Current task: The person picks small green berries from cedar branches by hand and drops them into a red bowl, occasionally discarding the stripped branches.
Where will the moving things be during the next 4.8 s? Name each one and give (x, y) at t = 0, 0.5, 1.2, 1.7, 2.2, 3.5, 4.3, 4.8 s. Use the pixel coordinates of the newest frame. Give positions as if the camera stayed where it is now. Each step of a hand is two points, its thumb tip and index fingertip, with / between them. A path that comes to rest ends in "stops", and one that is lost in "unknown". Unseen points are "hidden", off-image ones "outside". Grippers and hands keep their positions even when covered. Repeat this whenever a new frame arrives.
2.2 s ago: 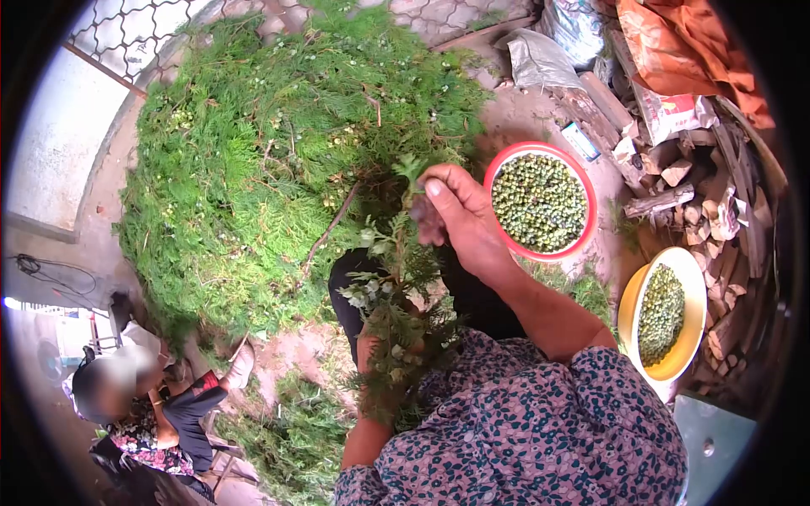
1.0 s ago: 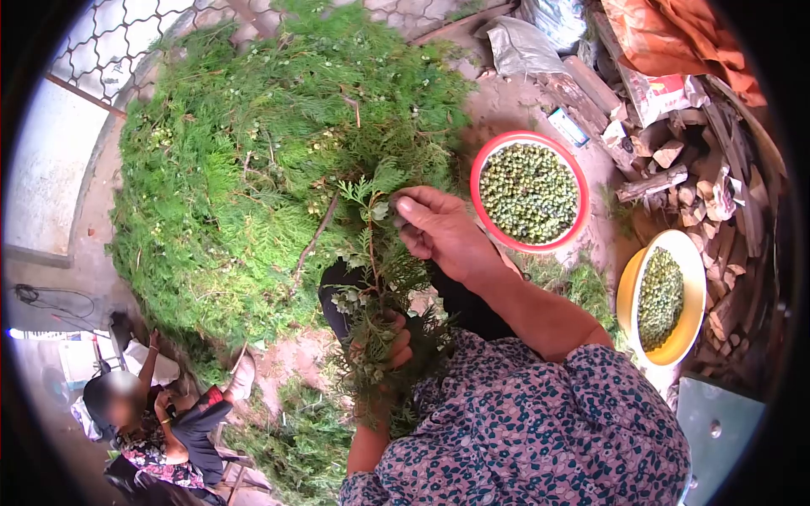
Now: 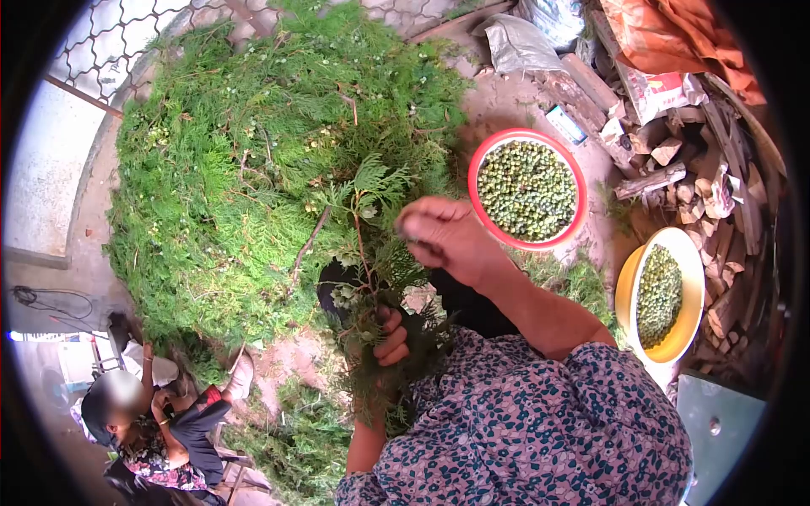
cedar branch with green berries: (376, 291) (381, 288) (375, 281) (367, 277) (368, 280) (375, 298) (391, 286) (395, 283)
left hand: (357, 318)/(384, 311) (364, 329)/(393, 310) (354, 338)/(381, 298) (386, 287)/(381, 287) (383, 286)/(380, 284) (382, 317)/(380, 304) (385, 316)/(389, 300) (391, 314)/(393, 299)
right hand: (409, 227)/(403, 230) (384, 218)/(383, 215) (453, 188)/(447, 177) (409, 269)/(404, 252) (443, 240)/(439, 232) (380, 215)/(377, 212) (436, 193)/(427, 188) (426, 258)/(412, 237)

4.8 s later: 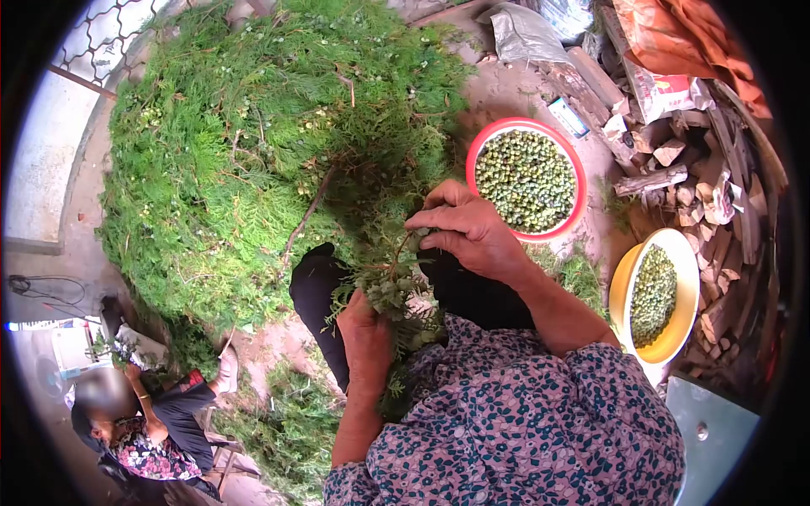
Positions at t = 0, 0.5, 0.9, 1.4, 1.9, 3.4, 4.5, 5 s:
cedar branch with green berries: (392, 268) (408, 277) (395, 270) (400, 264) (407, 274) (388, 263) (382, 276) (388, 277)
left hand: (387, 300)/(390, 284) (402, 309)/(405, 289) (388, 299)/(391, 284) (392, 288)/(398, 279) (398, 303)/(402, 291) (394, 282)/(392, 267) (394, 283)/(396, 277) (407, 293)/(405, 286)
right hand: (427, 243)/(413, 220) (443, 193)/(437, 216) (510, 160)/(501, 149) (446, 244)/(439, 226) (450, 199)/(441, 204) (421, 199)/(412, 207) (413, 232)/(405, 231) (395, 242)/(397, 230)

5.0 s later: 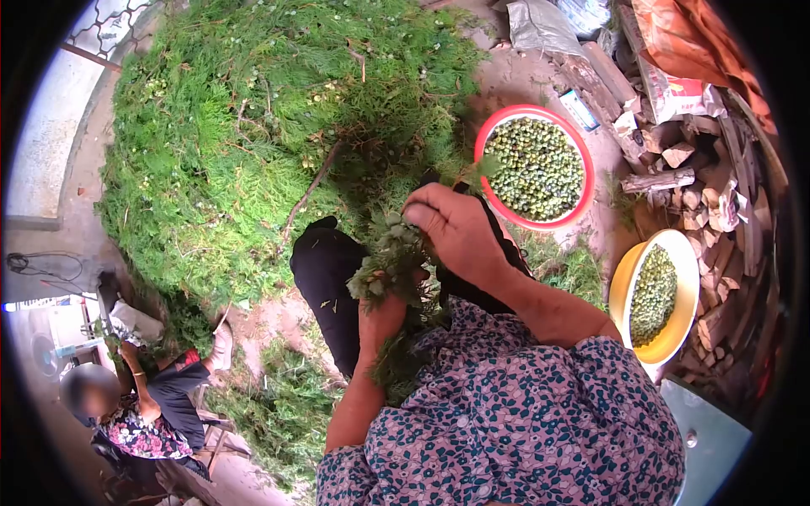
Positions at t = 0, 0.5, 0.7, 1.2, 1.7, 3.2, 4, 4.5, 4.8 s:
cedar branch with green berries: (395, 253) (398, 253) (396, 252) (395, 252) (394, 257) (431, 242) (450, 237) stops
left hand: (414, 271)/(412, 264) (413, 276)/(409, 272) (412, 272)/(407, 266) (406, 266)/(406, 263) (394, 275)/(388, 259) (444, 236)/(439, 218) (459, 231)/(451, 217) (463, 229)/(459, 218) (464, 227)/(461, 214)
right hand: (408, 215)/(410, 203) (494, 147)/(478, 159) (554, 146)/(549, 140) (480, 188)/(477, 176) (407, 251)/(396, 240) (447, 219)/(438, 212) (462, 218)/(458, 205) (488, 211)/(481, 206) (474, 216)/(480, 196)

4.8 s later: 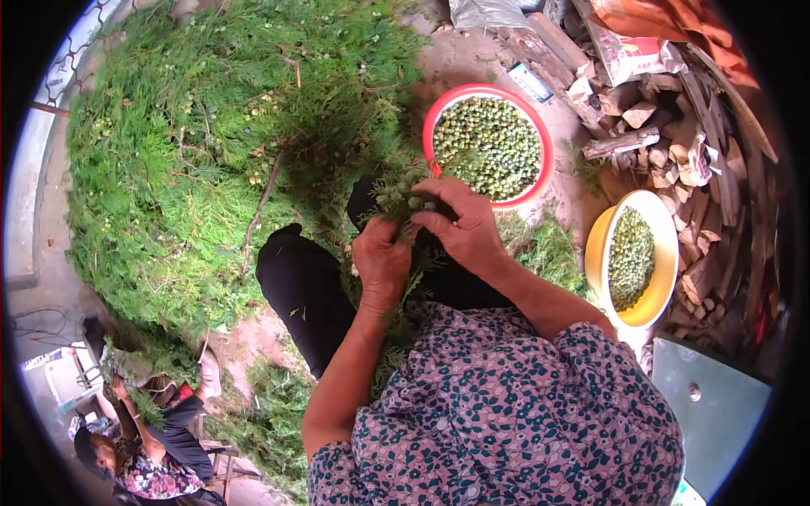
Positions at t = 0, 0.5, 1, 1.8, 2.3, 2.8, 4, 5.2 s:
left hand: (414, 225)/(409, 210) (415, 228)/(412, 215) (413, 230)/(408, 213) (410, 229)/(407, 217) (397, 214)/(394, 203) (397, 212)/(398, 209) (428, 249)/(419, 248) (423, 242)/(417, 238)
right hand: (420, 213)/(423, 191) (451, 187)/(441, 196) (427, 219)/(422, 216) (423, 221)/(424, 211) (518, 149)/(523, 136) (419, 195)/(420, 178) (434, 215)/(424, 217) (427, 225)/(418, 218)

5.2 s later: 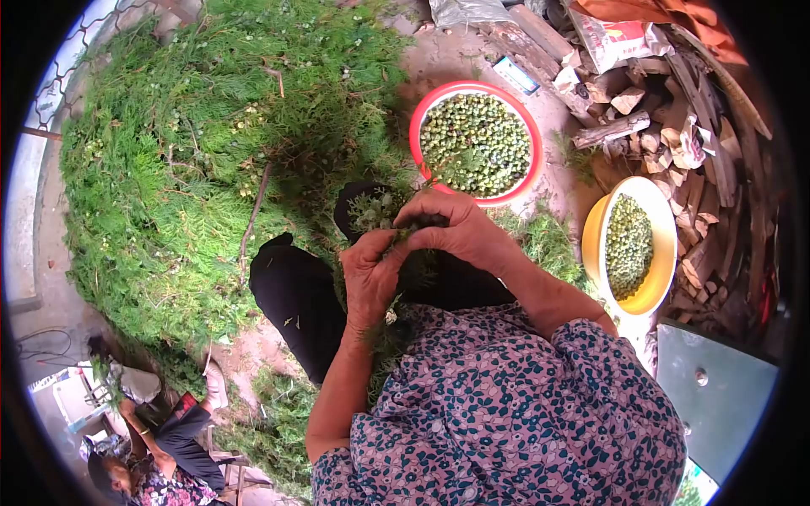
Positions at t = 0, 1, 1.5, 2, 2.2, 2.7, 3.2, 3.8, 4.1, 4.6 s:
cedar branch with green berries: (402, 240) (395, 242) (384, 243) (390, 249) (392, 248) (394, 243) (380, 246) (383, 249) stops
left hand: (408, 245)/(403, 241) (383, 230)/(387, 228) (339, 242)/(359, 243) (387, 267)/(378, 256) (380, 262)/(373, 249) (382, 258)/(381, 253) (351, 213)/(354, 199) (363, 218)/(361, 208) (367, 218)/(366, 210) (361, 223)/(358, 216)
right hand: (410, 228)/(401, 221) (416, 212)/(403, 211) (488, 147)/(475, 145) (508, 131)/(507, 121) (424, 208)/(417, 199) (397, 206)/(398, 202) (389, 206)/(379, 209) (382, 214)/(376, 211) (379, 210)/(375, 207) (380, 206)/(377, 206)

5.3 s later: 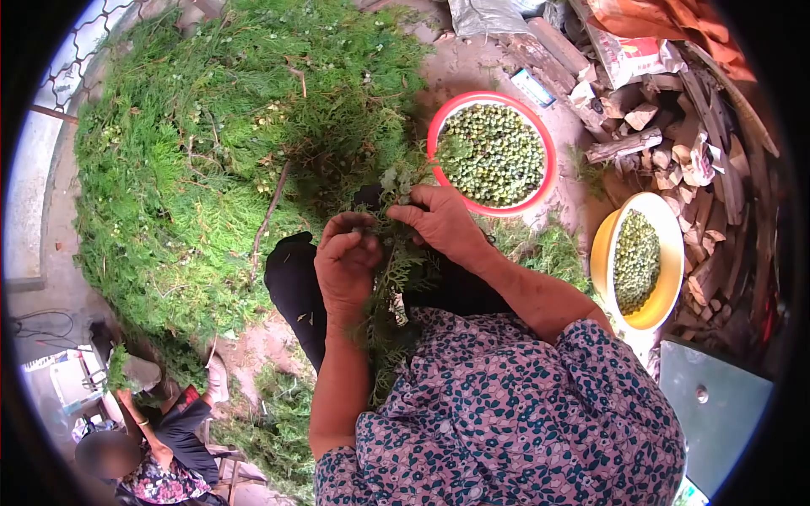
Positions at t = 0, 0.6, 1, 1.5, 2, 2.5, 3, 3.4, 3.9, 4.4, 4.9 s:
left hand: (350, 223)/(359, 216) (391, 218)/(388, 219) (353, 227)/(359, 210) (359, 216)/(359, 213) (367, 218)/(367, 213) (362, 217)/(359, 205) (368, 217)/(366, 208) (385, 222)/(381, 217) (350, 225)/(354, 219) (393, 234)/(382, 209) (354, 222)/(367, 214)
right hand: (394, 210)/(401, 218) (396, 223)/(404, 215) (390, 225)/(405, 215) (384, 224)/(389, 213) (385, 214)/(381, 217) (392, 212)/(389, 219) (394, 205)/(385, 208) (389, 213)/(391, 215) (388, 221)/(405, 214) (396, 230)/(396, 223) (391, 234)/(401, 223)

